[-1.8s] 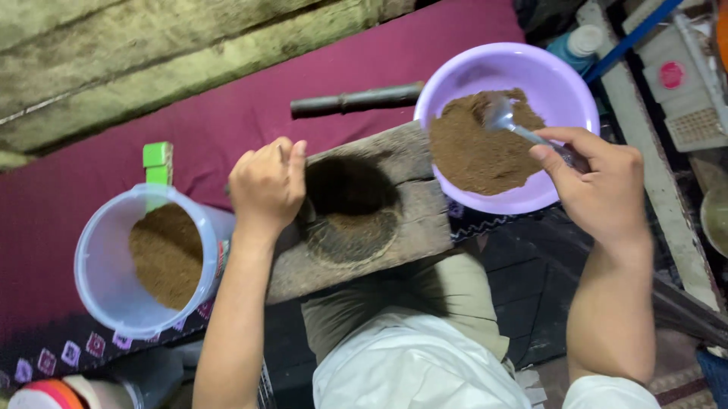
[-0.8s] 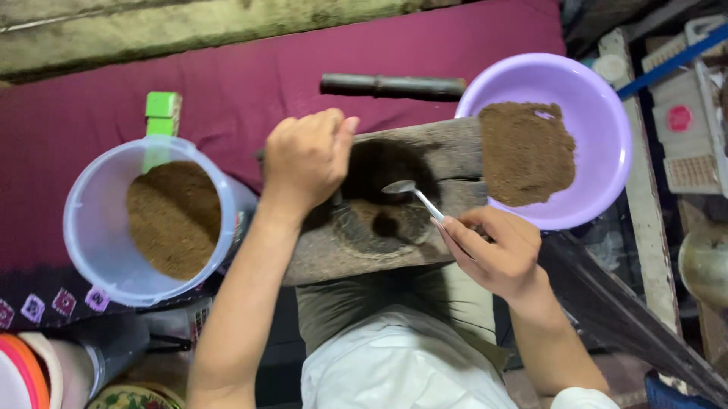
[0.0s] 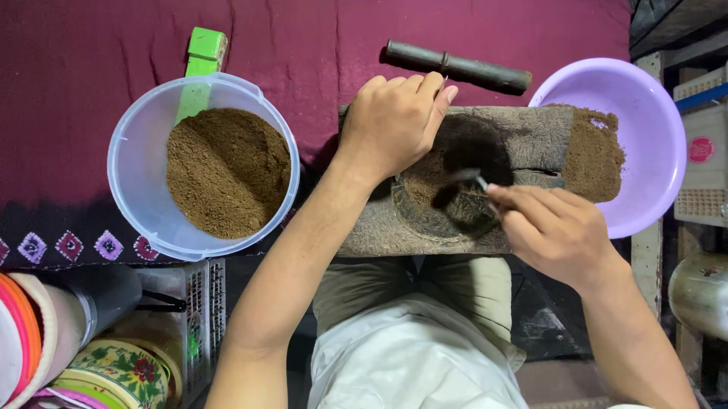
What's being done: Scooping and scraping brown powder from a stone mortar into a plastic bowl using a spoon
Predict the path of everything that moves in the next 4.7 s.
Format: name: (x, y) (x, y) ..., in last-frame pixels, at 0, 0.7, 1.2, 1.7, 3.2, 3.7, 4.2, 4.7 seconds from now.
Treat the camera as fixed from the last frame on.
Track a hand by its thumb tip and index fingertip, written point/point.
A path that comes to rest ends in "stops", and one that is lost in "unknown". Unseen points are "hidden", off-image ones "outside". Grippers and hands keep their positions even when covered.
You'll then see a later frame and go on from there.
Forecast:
metal spoon: (483, 186) (482, 180) (483, 185) (462, 162) (467, 158) (479, 189) (457, 194) (449, 174)
metal spoon: (419, 134) (420, 135) (419, 134) (419, 132) (424, 130) (422, 128) (423, 132) (430, 146)
left hand: (450, 90)/(433, 98) (450, 91)/(434, 101) (449, 91)/(432, 101) (450, 89)/(432, 100) (454, 91)/(435, 100) (455, 88)/(435, 95) (456, 91)/(435, 97) (469, 97)/(434, 109)
right hand: (500, 206)/(516, 226) (494, 207)/(508, 223) (499, 218)/(493, 222) (487, 197)/(490, 207) (477, 180)/(488, 189) (490, 213)/(499, 219) (474, 225)/(476, 224) (460, 200)/(462, 200)

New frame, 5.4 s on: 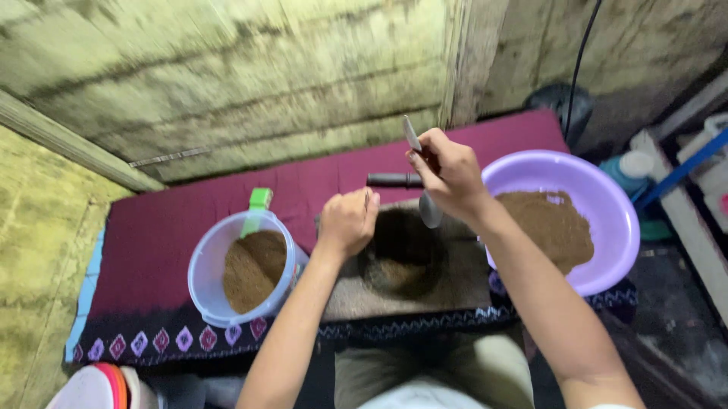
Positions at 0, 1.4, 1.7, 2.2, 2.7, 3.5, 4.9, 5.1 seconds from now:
metal spoon: (421, 173) (383, 162) (382, 160) (384, 162) (383, 164) (381, 171) stops
metal spoon: (367, 216) hidden (368, 226) (369, 233) (395, 273) (398, 277) (394, 269) (401, 280)
left hand: (380, 196)/(367, 210) (377, 205)/(368, 208) (381, 205)/(371, 210) (390, 220)/(378, 223) (393, 287)/(403, 277) (394, 289)/(406, 267) (392, 281)/(404, 259) (395, 292)/(412, 274)
right hand: (410, 155)/(414, 156) (390, 175)/(386, 164) (392, 173)/(394, 164) (389, 171)/(394, 165) (388, 172)/(392, 169) (383, 175)/(392, 175) (379, 180)/(381, 177) (379, 180)/(381, 177)

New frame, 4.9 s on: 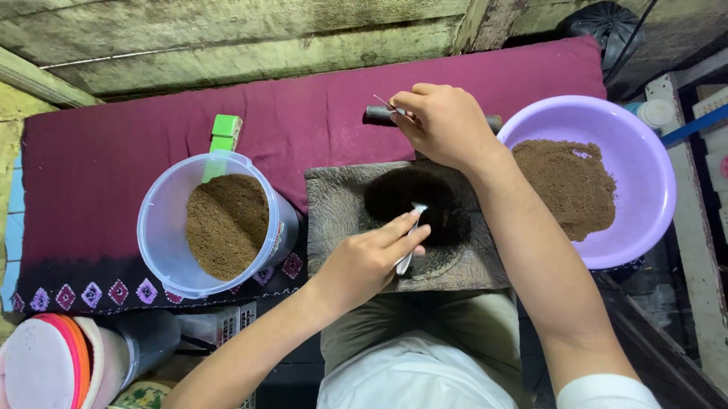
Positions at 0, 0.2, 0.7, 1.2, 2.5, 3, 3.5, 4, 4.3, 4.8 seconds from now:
metal spoon: (395, 109) (395, 109) (394, 110) (394, 111) (396, 113) (395, 112) (395, 116) (397, 119) (408, 108) (458, 247)
metal spoon: (411, 239) (417, 251) (409, 237) (391, 234) (374, 242) (380, 236) (379, 231) (365, 187) (368, 182) (360, 192)
left hand: (406, 251)/(427, 228) (408, 263)/(432, 244) (402, 246)/(424, 223) (393, 250)/(406, 227) (366, 275)/(390, 249) (384, 267)/(397, 242) (387, 237)/(383, 213) (377, 160)/(365, 172) (381, 159)/(365, 172) (372, 165)/(361, 171)
right hand: (397, 119)/(400, 115) (397, 118)/(400, 115) (396, 116)/(392, 111) (397, 117)/(392, 111) (398, 120)/(392, 114) (398, 121)/(391, 112) (399, 122)/(391, 116) (398, 130)/(403, 124) (417, 88)/(402, 89) (456, 242)/(449, 250)

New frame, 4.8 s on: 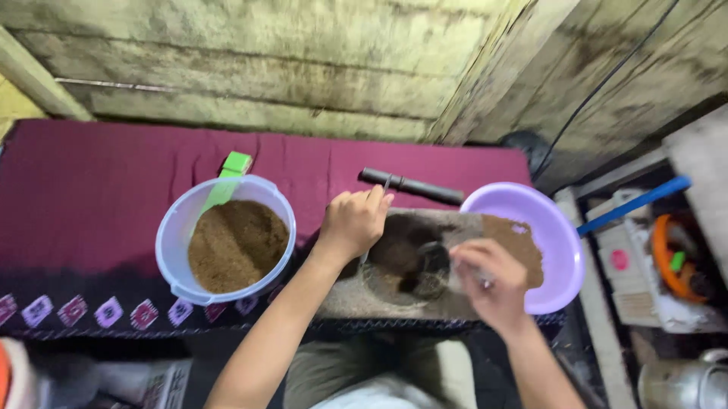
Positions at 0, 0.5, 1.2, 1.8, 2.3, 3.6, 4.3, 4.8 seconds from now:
metal spoon: (457, 261) (435, 275) (434, 281) (432, 257) (427, 266) (569, 244) (461, 247) (414, 259)
left hand: (391, 200)/(378, 205) (388, 199)/(379, 208) (399, 209)/(382, 218) (407, 214)/(385, 220) (400, 184)/(386, 197) (399, 189)/(384, 210) (401, 187)/(386, 206) (400, 188)/(386, 203)
right hand: (456, 258)/(451, 262) (457, 282)/(452, 268) (447, 288)/(444, 279) (447, 270)/(451, 270) (457, 297)/(440, 267) (592, 249)/(590, 253) (481, 262)/(484, 265) (437, 278)/(421, 258)

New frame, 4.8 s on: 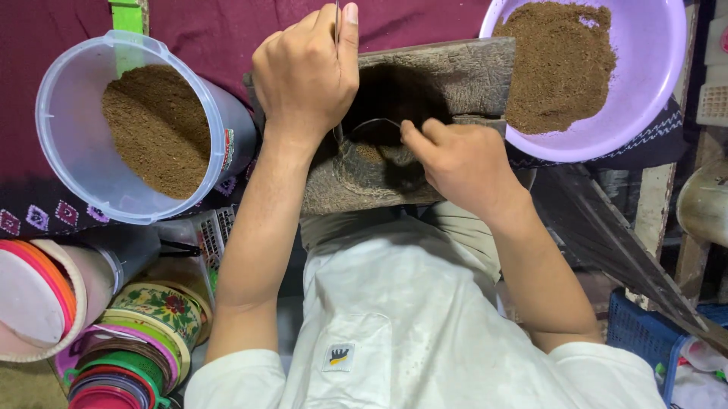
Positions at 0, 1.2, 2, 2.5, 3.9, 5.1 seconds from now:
metal spoon: (396, 125) (405, 141) (589, 112) (681, 78) (375, 117) (420, 106)
metal spoon: (338, 70) (338, 57) (340, 58) (344, 47) (334, 49) (332, 41)
left hand: (349, 12)/(334, 44) outside/(340, 36) outside/(339, 26) outside/(334, 34) outside outside/(338, 10)
right hand: (430, 149)/(406, 124) (410, 146)/(430, 150) (598, 122)/(617, 112) (678, 108)/(685, 108) (408, 146)/(388, 133) (455, 135)/(440, 110)

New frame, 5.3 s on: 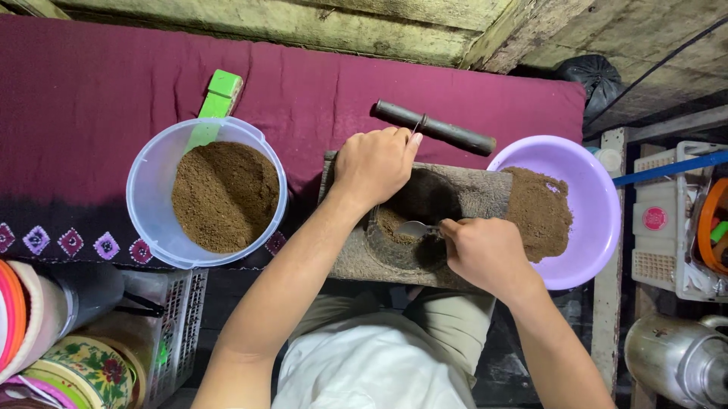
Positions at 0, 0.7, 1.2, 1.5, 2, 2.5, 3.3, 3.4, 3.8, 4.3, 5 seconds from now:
metal spoon: (433, 231) (424, 248) (564, 246) (584, 249) (447, 207) (405, 224) (405, 204) (401, 208) (416, 223) (436, 210) (436, 212)
right hand: (454, 243)/(453, 238) (436, 252)/(434, 248) (565, 257)/(570, 245) (592, 262)/(589, 254) (453, 221)/(460, 232) (428, 266)/(412, 233) (419, 236)/(409, 211) (417, 239)/(405, 215) (443, 252)/(425, 227) (456, 229)/(435, 213) (453, 245)/(440, 225)

